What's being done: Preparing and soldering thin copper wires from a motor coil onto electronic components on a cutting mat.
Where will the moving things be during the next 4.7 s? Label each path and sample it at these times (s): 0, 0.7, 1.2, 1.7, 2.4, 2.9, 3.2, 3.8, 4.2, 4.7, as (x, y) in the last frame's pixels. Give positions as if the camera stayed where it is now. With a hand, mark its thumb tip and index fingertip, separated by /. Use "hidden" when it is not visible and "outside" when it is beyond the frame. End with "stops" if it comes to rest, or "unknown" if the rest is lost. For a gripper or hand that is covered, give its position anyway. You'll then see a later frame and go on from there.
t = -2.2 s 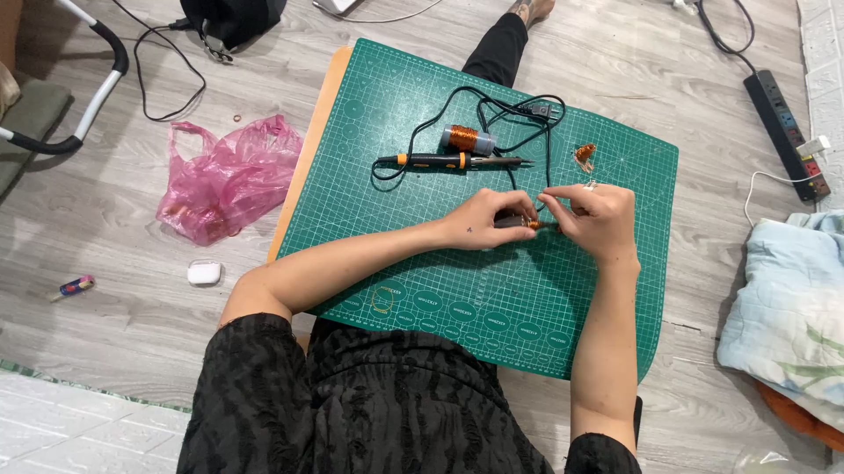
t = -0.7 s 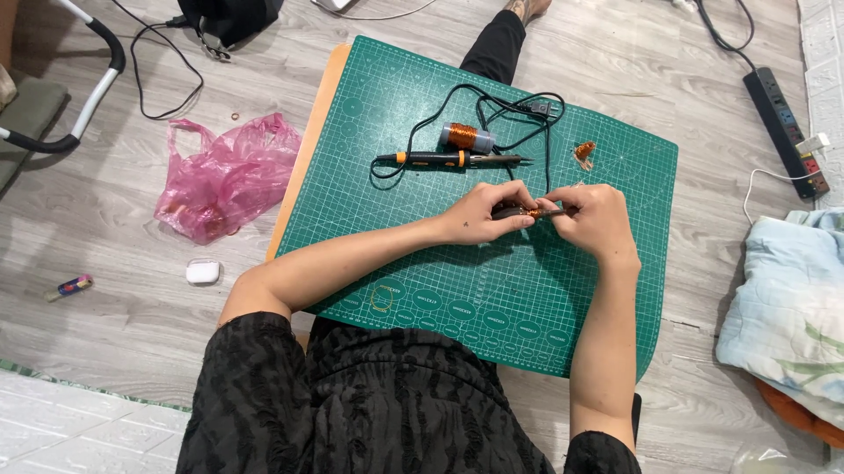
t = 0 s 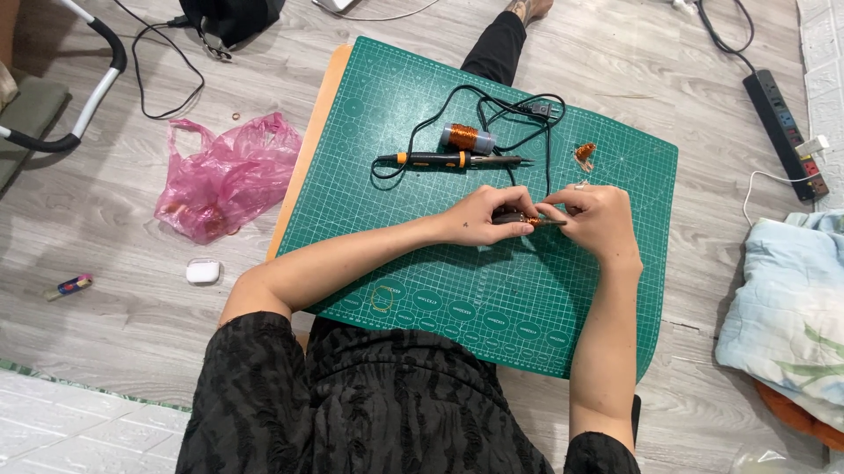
dark screwdriver wound with copper wire: (526, 220) (526, 221) (527, 221) (526, 230) (526, 222) (517, 192) (511, 182) (525, 211) (526, 217) (526, 219)
left hand: (530, 227)/(532, 217) (531, 230)/(533, 219) (531, 231)/(532, 221) (531, 240)/(532, 231) (532, 235)/(532, 215) (523, 198)/(520, 189) (517, 187)/(516, 179) (530, 215)/(530, 208) (530, 225)/(530, 215) (530, 225)/(529, 222)
right hand: (539, 204)/(547, 209) (542, 204)/(550, 209) (542, 205)/(550, 207) (541, 198)/(551, 199) (538, 188)/(568, 206) (540, 195)/(554, 208) (539, 207)/(536, 208) (546, 204)/(542, 202) stops

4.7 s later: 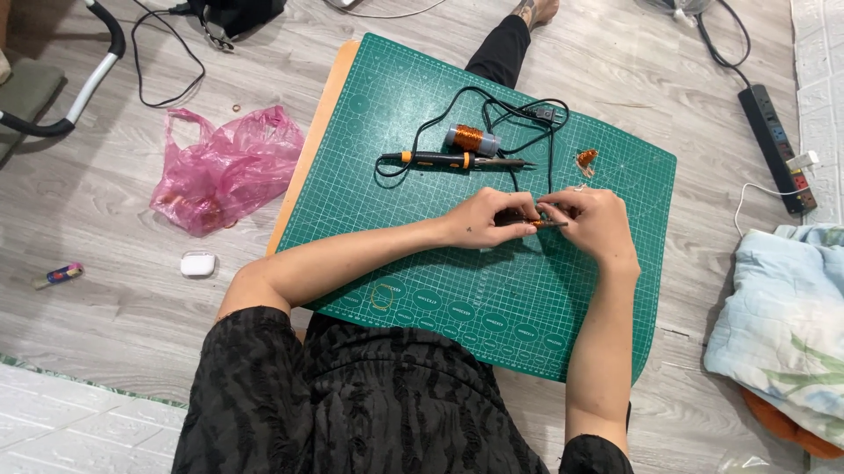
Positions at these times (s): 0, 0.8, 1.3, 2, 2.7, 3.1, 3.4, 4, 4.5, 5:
dark screwdriver wound with copper wire: (529, 221) (517, 172) (531, 224) (528, 225) (520, 191) (526, 227) (526, 230) (525, 220) (526, 238) (527, 237)
left hand: (533, 228)/(532, 224) (519, 170)/(522, 166) (535, 226)/(535, 224) (536, 231)/(536, 220) (523, 197)/(524, 189) (535, 234)/(535, 226) (535, 239)/(534, 228) (535, 227)/(533, 215) (531, 247)/(528, 235) (532, 254)/(530, 207)
right hand: (546, 207)/(545, 205) (547, 204)/(523, 199) (553, 206)/(540, 199) (550, 189)/(569, 205) (555, 211)/(545, 210) (548, 205)/(545, 206) (544, 199)/(558, 203) (549, 190)/(566, 207) (551, 186)/(572, 205) (543, 187)/(563, 203)

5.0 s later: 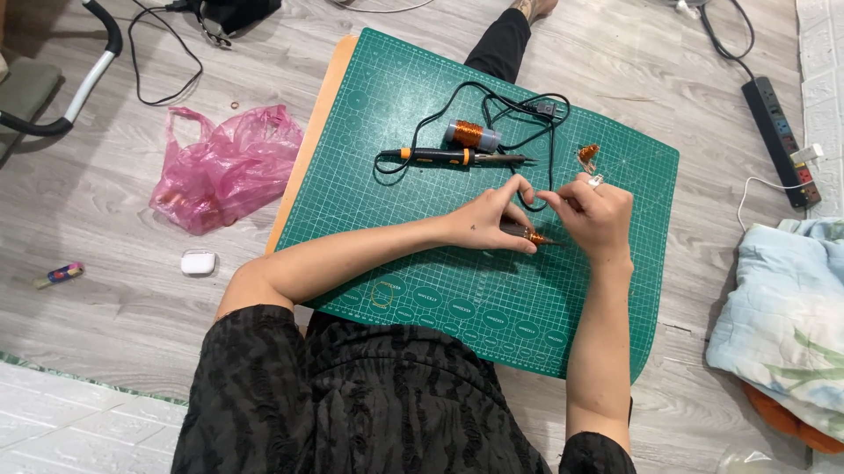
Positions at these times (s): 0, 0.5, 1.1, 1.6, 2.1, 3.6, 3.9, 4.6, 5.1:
dark screwdriver wound with copper wire: (526, 234) (527, 236) (527, 236) (520, 193) (524, 200) (524, 216) (522, 207) (515, 189) (520, 203)
left hand: (531, 251)/(529, 204) (533, 257)/(538, 235) (532, 252)/(536, 237) (526, 199)/(528, 186) (528, 203)/(532, 193) (534, 228)/(543, 213) (533, 219)/(540, 205) (524, 192)/(528, 184) (530, 216)/(532, 195)
right hand: (542, 183)/(563, 200) (533, 190)/(556, 202) (533, 192)/(556, 204) (545, 191)/(555, 205) (544, 202)/(544, 209) (553, 186)/(538, 181) (551, 191)/(536, 191) (548, 199)/(537, 198) (547, 203)/(544, 204)

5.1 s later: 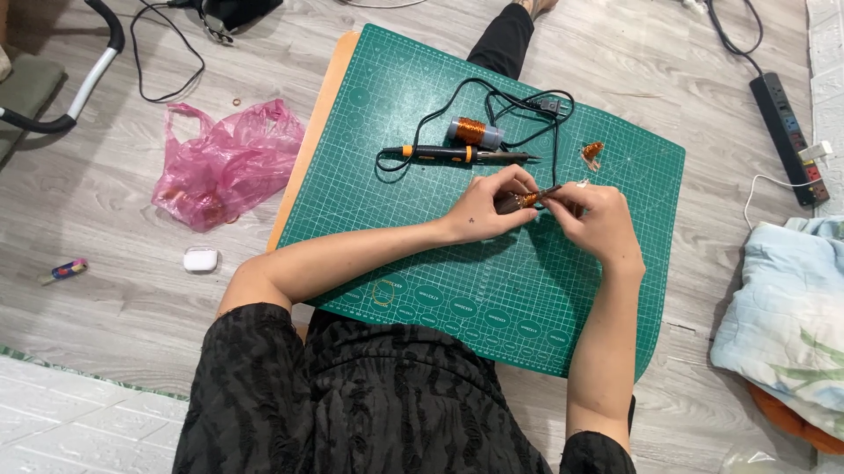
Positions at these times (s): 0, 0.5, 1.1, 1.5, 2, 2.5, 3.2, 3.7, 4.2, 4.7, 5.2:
dark screwdriver wound with copper wire: (524, 200) (523, 209) (525, 218) (525, 224) (526, 226) (526, 226) (525, 220) (526, 221) (518, 188) (523, 195) (531, 206)
small copper motor coil: hidden hidden hidden (558, 192) hidden hidden (574, 209) hidden hidden hidden hidden
left hand: (534, 214)/(536, 192) (531, 220)/(537, 194) (531, 230)/(534, 209) (532, 235)/(537, 217) (530, 238)/(535, 220) (533, 234)/(536, 220) (530, 225)/(537, 201) (535, 231)/(536, 214) (521, 191)/(522, 184) (526, 199)/(528, 192) (533, 207)/(537, 200)
right hand: (551, 200)/(547, 201) (548, 203)/(543, 203) (539, 201)/(551, 202) (538, 203)/(564, 207) (546, 196)/(561, 202) (545, 196)/(561, 203) (543, 189)/(559, 201) (539, 189)/(556, 203) (544, 193)/(538, 200) (548, 199)/(545, 206) (555, 197)/(547, 196)

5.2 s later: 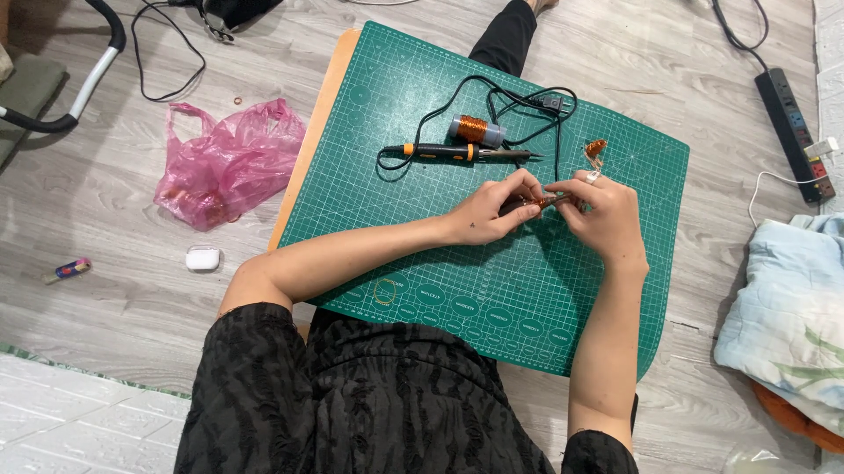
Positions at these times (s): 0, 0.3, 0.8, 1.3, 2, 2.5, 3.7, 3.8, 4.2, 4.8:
dark screwdriver wound with copper wire: (534, 204) (530, 215) (529, 216) (530, 217) (530, 217) (530, 232) (528, 222) (529, 221) (529, 222) (522, 191)
left hand: (537, 205)/(540, 198) (538, 230)/(539, 205) (533, 233)/(538, 204) (533, 230)/(536, 210) (533, 231)/(535, 209) (527, 245)/(534, 221) (531, 237)/(534, 215) (533, 233)/(534, 215) (533, 235)/(533, 215) (532, 197)/(531, 192)

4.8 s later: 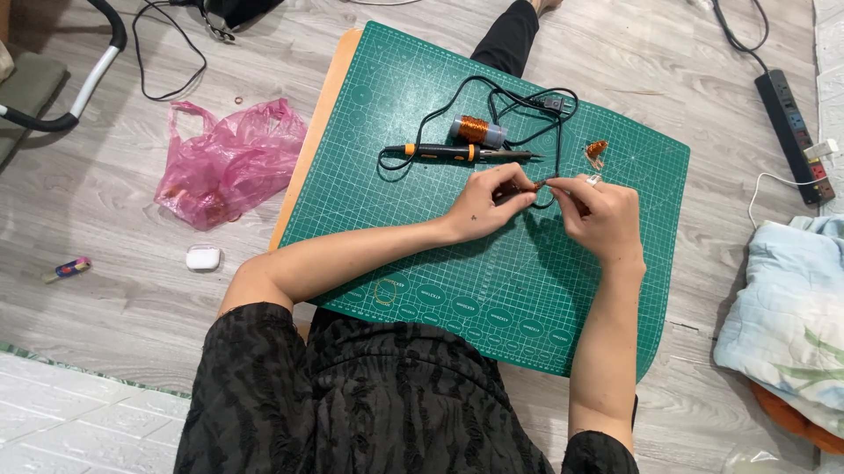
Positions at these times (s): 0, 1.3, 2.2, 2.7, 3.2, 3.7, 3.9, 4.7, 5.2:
dark screwdriver wound with copper wire: (522, 191) (533, 216) (531, 220) (533, 215) (536, 218) (541, 224) (533, 222) (534, 216) (523, 196)
small copper motor coil: hidden hidden (574, 202) (581, 196) (554, 210) (554, 210) (554, 210) (554, 210) (550, 187)
left hand: (532, 197)/(532, 192) (536, 216)/(545, 191) (540, 230)/(548, 203) (536, 226)/(541, 214) (540, 225)/(545, 214) (542, 234)/(549, 225) (538, 231)/(545, 224) (538, 216)/(541, 201) (533, 210)/(537, 197)
right hand: (558, 183)/(551, 186) (552, 196)/(559, 198) (549, 191)/(558, 194) (559, 274)/(564, 280) unknown

